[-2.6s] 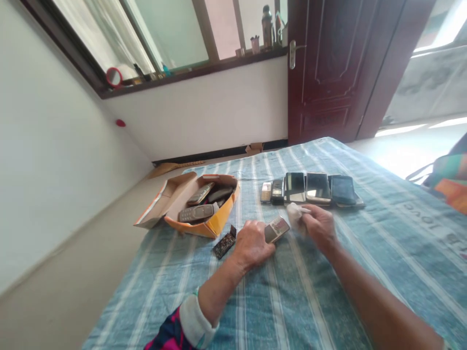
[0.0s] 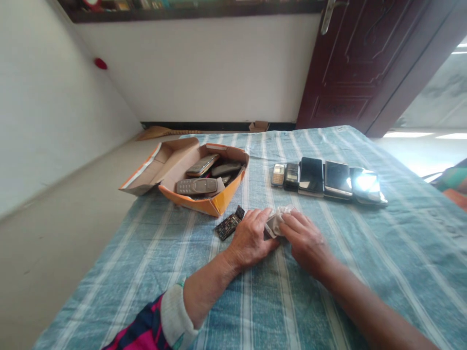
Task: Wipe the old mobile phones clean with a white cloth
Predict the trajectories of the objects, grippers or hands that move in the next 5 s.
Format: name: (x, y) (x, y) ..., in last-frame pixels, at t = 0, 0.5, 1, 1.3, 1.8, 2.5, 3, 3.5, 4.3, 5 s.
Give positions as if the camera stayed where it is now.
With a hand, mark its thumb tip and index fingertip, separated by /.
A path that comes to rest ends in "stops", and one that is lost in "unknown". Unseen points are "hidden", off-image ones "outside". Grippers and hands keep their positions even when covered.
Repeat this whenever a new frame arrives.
silver mobile phone: (274, 227) (276, 222) (279, 221) (279, 222) (285, 217) (286, 217) (277, 222) (285, 217) (284, 216) (279, 219)
white cloth: (279, 220) (282, 218) (292, 211) (290, 212) (272, 220) (269, 224) (280, 221) (275, 222) (276, 220) (289, 204)
left hand: (277, 239)/(275, 213) (273, 236)/(274, 210) (272, 235)/(273, 206) (273, 235)/(273, 206) (269, 233)/(273, 205) (272, 234)/(268, 202) (274, 235)/(271, 203) (271, 233)/(271, 203) stops
right hand: (285, 230)/(277, 233) (283, 229)/(281, 236) (298, 223)/(284, 217) (300, 220)/(284, 219) (279, 231)/(268, 235) (272, 234)/(270, 243) (290, 225)/(276, 228) (279, 234)/(273, 237) (277, 233)/(272, 237) (292, 214)/(281, 209)

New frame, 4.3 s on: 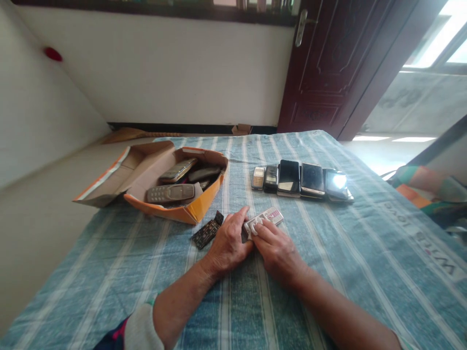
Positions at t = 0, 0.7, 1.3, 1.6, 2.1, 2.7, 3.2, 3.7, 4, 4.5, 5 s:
white cloth: (255, 226) (269, 209) (267, 208) (279, 208) (277, 207) (264, 221) (271, 214) (265, 220) (267, 221) (268, 224) (274, 218)
right hand: (256, 239)/(252, 243) (271, 218)/(262, 213) (270, 218)/(261, 215) (277, 216)/(270, 217) (277, 214)/(268, 212) (266, 232)/(259, 226) (275, 224)/(267, 219) (269, 232)/(261, 230) (274, 228)/(268, 235) (275, 229)/(269, 239) (277, 221)/(273, 232)

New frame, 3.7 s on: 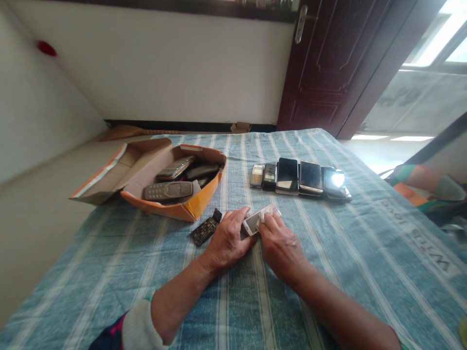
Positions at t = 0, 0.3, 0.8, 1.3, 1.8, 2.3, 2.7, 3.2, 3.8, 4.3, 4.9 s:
silver mobile phone: (258, 221) (257, 222) (257, 222) (259, 222) (256, 223) (250, 225) (256, 224) (260, 221) (262, 217) (263, 234) (273, 238)
white cloth: (263, 218) (265, 219) (266, 222) (272, 215) (264, 216) (249, 215) (259, 214) (273, 203) (253, 222) (271, 231) (291, 228)
left hand: (252, 233)/(251, 209) (252, 234)/(251, 210) (252, 236)/(252, 211) (253, 235)/(252, 211) (252, 235)/(253, 209) (251, 235)/(251, 207) (252, 235)/(252, 208) (250, 235)/(252, 208) (250, 235)/(252, 208) (258, 249)/(259, 215) (261, 251)/(253, 230)
right hand: (267, 229)/(259, 227) (272, 226)/(266, 233) (273, 227)/(267, 236) (275, 219)/(271, 229) (265, 219)/(263, 229) (251, 225)/(251, 235) (262, 217)/(259, 227) (275, 211)/(269, 220) (253, 234)/(252, 242) (275, 234)/(267, 242) (297, 230)/(286, 233)

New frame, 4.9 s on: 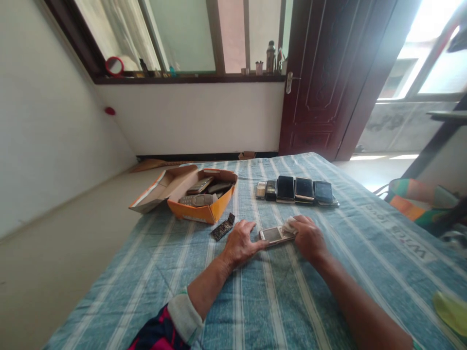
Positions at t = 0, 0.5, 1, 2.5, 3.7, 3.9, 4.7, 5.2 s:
silver mobile phone: (276, 234) (276, 236) (275, 238) (266, 236) (267, 236) (271, 235) (277, 231) (279, 230)
white cloth: (290, 227) (288, 228) (287, 228) (273, 227) (272, 228) (281, 223) (264, 233) (261, 235)
left hand: (267, 244)/(259, 229) (264, 241)/(261, 238) (269, 245)/(262, 243) (268, 241)/(265, 241) (266, 243)/(260, 244) stops
right hand: (295, 228)/(286, 231) (294, 228)/(283, 229) (294, 229)/(282, 229) (276, 233)/(268, 237) (273, 232)/(270, 240) (282, 225)/(278, 233) (268, 239)/(263, 247) (267, 242)/(261, 248)

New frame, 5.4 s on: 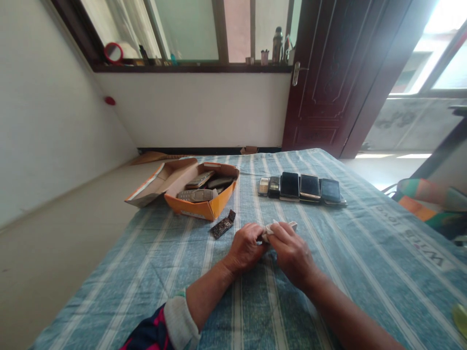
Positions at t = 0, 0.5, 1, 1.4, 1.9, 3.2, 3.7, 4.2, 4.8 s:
silver mobile phone: (279, 230) (276, 235) (281, 231) (276, 233) (280, 230) (291, 220) (289, 219) (294, 238) (294, 241)
white cloth: (268, 231) (287, 222) (268, 232) (288, 221) (301, 219) (297, 215) (299, 210) (295, 215) (293, 218)
left hand: (267, 240)/(262, 245) (268, 244)/(264, 245) (266, 241)/(261, 245) (267, 243)/(264, 243) (267, 243)/(264, 242) (293, 222)/(287, 229) (289, 225)/(288, 227) (288, 244)/(293, 248) (287, 246)/(292, 251)
right hand: (272, 238)/(266, 246) (289, 223)/(283, 229) (271, 238)/(267, 248) (289, 222)/(284, 230) (304, 219)/(295, 215) (298, 219)/(291, 223) (300, 210)/(294, 210) (301, 219)/(290, 214) (299, 221)/(289, 216)

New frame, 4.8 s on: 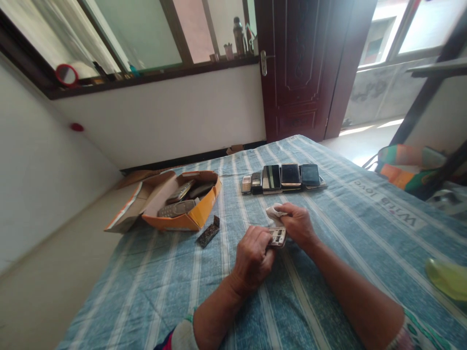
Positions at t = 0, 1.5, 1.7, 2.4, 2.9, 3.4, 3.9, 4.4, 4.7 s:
silver mobile phone: (276, 236) (274, 241) (274, 241) (275, 242) (275, 243) (272, 239) (263, 233) stops
white cloth: (274, 213) (271, 218) (270, 218) (271, 219) (271, 218) (272, 217) (277, 228) (274, 231) (276, 233)
left hand: (270, 243)/(274, 248) (276, 250)/(274, 227) (274, 250)/(275, 230) (283, 250)/(274, 231) (285, 256)/(271, 224) (278, 249)/(270, 222) (279, 240)/(262, 230) (275, 238)/(259, 234) (276, 242)/(261, 233)
right hand: (280, 215)/(270, 212) (271, 224)/(267, 216) (270, 224)/(267, 216) (268, 221)/(267, 215) (270, 222)/(266, 217) (271, 220)/(269, 213) (272, 223)/(268, 216) (264, 226)/(263, 226) (265, 227)/(264, 227)

